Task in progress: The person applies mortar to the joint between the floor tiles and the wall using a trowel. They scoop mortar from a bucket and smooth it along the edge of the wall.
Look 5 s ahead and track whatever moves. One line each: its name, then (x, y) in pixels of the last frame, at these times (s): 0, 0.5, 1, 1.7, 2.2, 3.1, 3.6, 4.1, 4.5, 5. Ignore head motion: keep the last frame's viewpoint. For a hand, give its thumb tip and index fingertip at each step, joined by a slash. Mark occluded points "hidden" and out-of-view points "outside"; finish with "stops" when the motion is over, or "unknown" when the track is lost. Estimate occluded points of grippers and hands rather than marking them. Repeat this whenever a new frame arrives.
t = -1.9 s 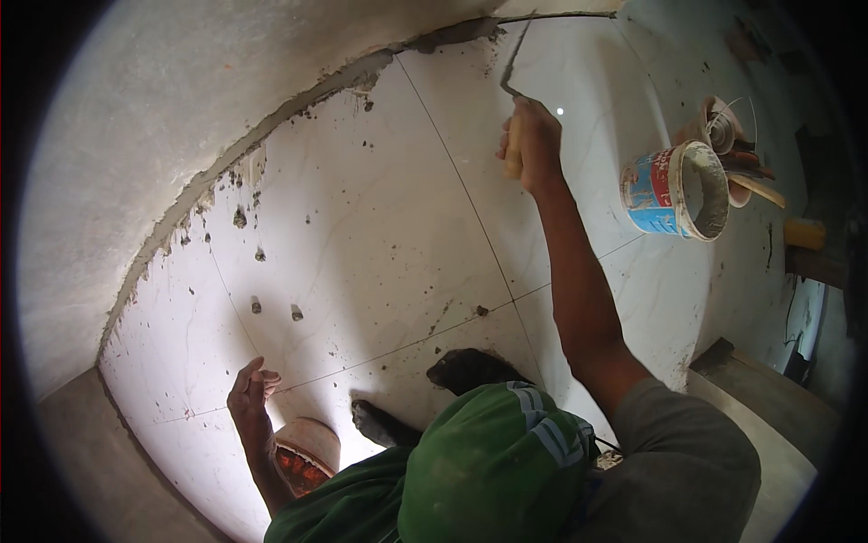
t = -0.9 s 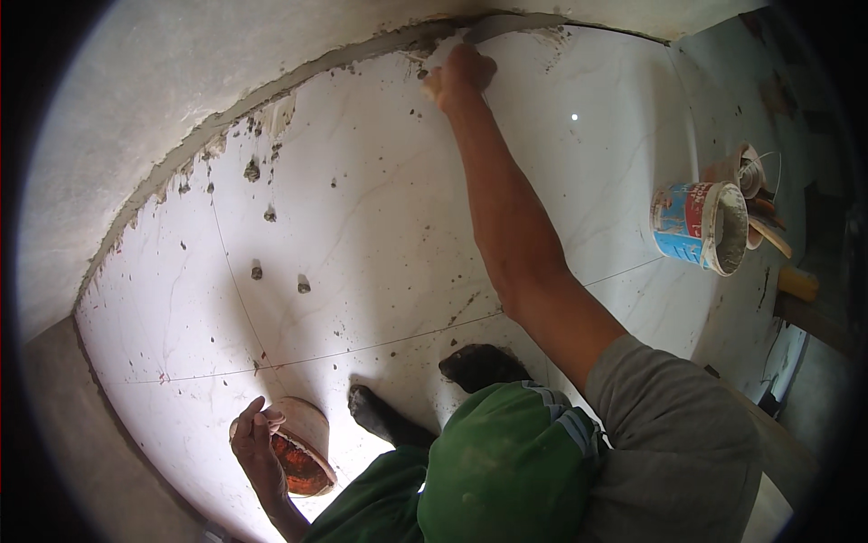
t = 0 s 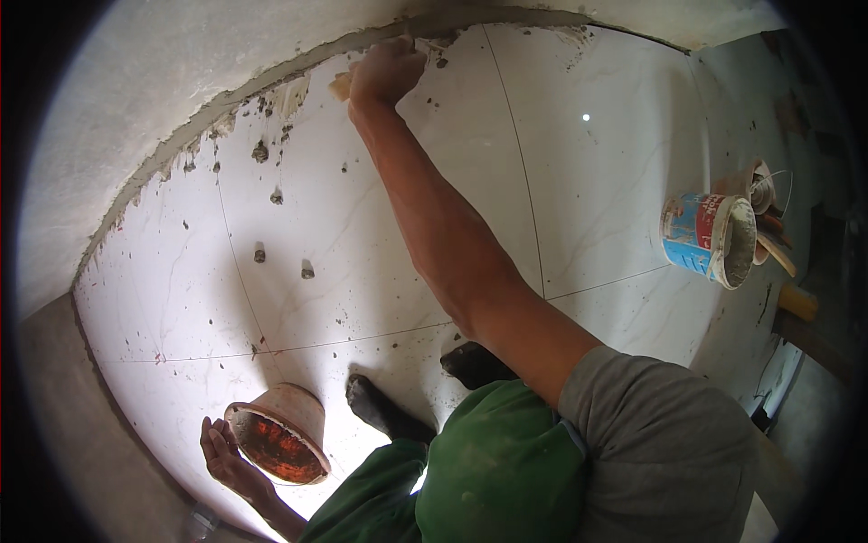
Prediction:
steel trowel with wooden handle: (404, 38) (415, 38) (408, 76) (505, 20) (565, 21) (506, 16) (526, 6) (582, 17) (524, 66) (285, 361)
orange mortar bucket with wire handle: (279, 434) (279, 434) (279, 434) (279, 434) (279, 434) (279, 434) (279, 434) (279, 434) (276, 435) (294, 385)
left hand: (209, 432)/(206, 417) (218, 446)/(215, 431) (219, 442)/(214, 426) (217, 410)/(215, 391) (235, 434)/(232, 414) (253, 467)/(248, 450) (254, 474)/(251, 457) (256, 459)/(251, 443) (261, 461)/(268, 462) (236, 431)/(249, 436)
right hand: (405, 36)/(391, 45) (415, 39)/(403, 38) (413, 94)/(408, 105) (540, 46)/(539, 42) (594, 37)/(592, 25) (526, 17)/(533, 13) (542, 19)/(549, 14) (611, 32)/(614, 26) (575, 84)/(574, 81) (311, 340)/(312, 327)

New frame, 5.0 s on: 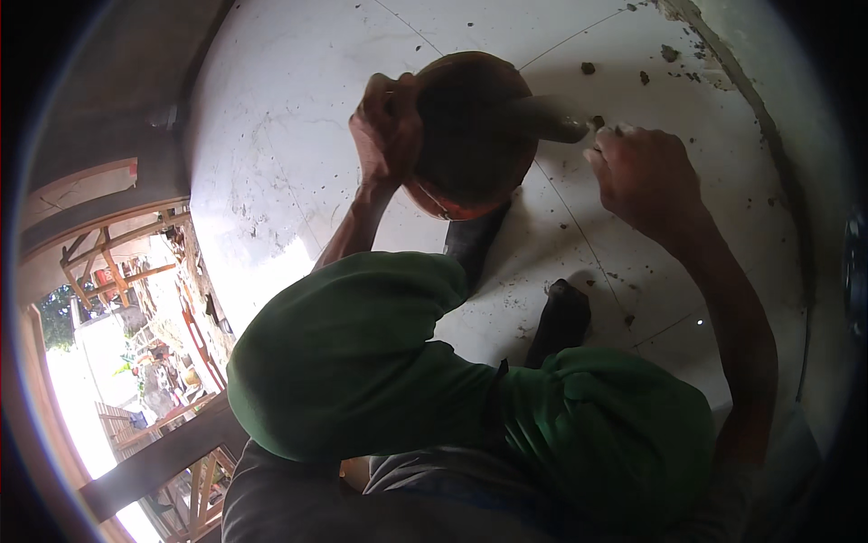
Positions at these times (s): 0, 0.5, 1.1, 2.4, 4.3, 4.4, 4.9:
steel trowel with wooden handle: (559, 125) (509, 144) (542, 150) (804, 280) (807, 249) (806, 249) (799, 207)
orange mortar bucket with wire handle: (468, 136) (471, 141) (464, 122) (437, 127) (406, 132) stops
left hand: (410, 82)/(402, 100) (410, 92)/(401, 115) (395, 73)/(395, 98) (357, 79)/(364, 104) (326, 105)/(335, 116) stops
right hand: (606, 152)/(614, 151) (545, 173)/(550, 169) (583, 181)/(604, 208) (789, 296)/(792, 301) (800, 282)/(803, 282) (804, 276)/(806, 277) (793, 240)/(797, 241)

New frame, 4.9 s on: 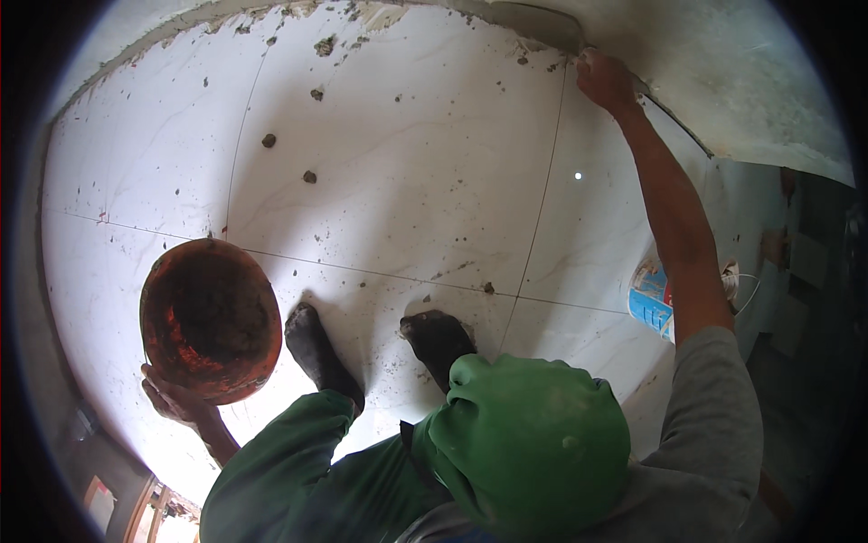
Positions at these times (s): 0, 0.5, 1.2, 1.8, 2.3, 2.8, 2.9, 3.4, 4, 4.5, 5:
steel trowel with wooden handle: (560, 34) (507, 9) (396, 18) outside (511, 17) outside (398, 2) (566, 43) (481, 147) (476, 156) (550, 190)
orange mortar bucket with wire handle: (210, 322) (212, 320) (212, 319) (214, 307) (213, 321) (214, 312) (209, 316) (205, 316) (229, 298) (352, 203) (448, 173)
left hand: (147, 368)/(160, 364) (149, 366)/(150, 357) (148, 360)/(165, 360) (140, 343)/(165, 357) (155, 369)/(167, 371) (144, 356)/(158, 352) (142, 357)/(157, 354) (136, 358)/(154, 353) (157, 302)/(161, 311) (293, 115)/(271, 168) (475, 83)/(431, 102)
right hand: (579, 65)/(585, 62) (530, 39)/(537, 36) (433, 49)/(441, 42) (410, 22)/(415, 16) (513, 53)/(526, 48) (373, 18)/(382, 14) (407, 26)/(415, 22) (576, 76)/(583, 71) (532, 195)/(535, 192) (524, 222)/(532, 213) (553, 261)/(562, 253)

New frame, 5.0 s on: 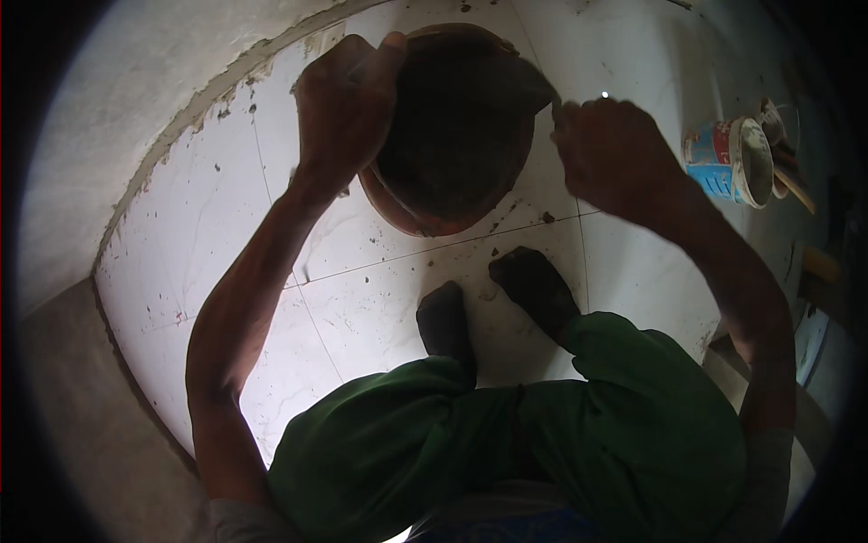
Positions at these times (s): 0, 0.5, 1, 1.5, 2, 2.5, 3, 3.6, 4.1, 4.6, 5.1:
steel trowel with wooden handle: (532, 92) (465, 161) (457, 123) (651, 68) (633, 3) (648, 26) outside outside (561, 127) (571, 107) (498, 69)
orange mortar bucket with wire handle: (448, 130) (445, 117) (414, 103) (338, 127) (371, 105) (371, 105) (371, 105) (371, 105) (371, 105) (428, 96) (453, 79)
left hand: (397, 42)/(381, 77) (372, 50)/(365, 82) (300, 70)/(310, 80) (245, 156)/(260, 166) (265, 176)/(262, 192) (280, 192)/(279, 207) (235, 245)/(242, 255) (253, 220)/(260, 229) (258, 183)/(255, 193) (353, 37)/(353, 56) (415, 8)/(393, 45)
right hand: (573, 155)/(578, 143) (510, 170)/(534, 191) (501, 161)/(522, 181) (642, 90)/(633, 100) outside/(607, 2) (642, 34)/(635, 41) outside outside (588, 155)/(581, 178) (601, 166)/(599, 156) (546, 95)/(543, 86)

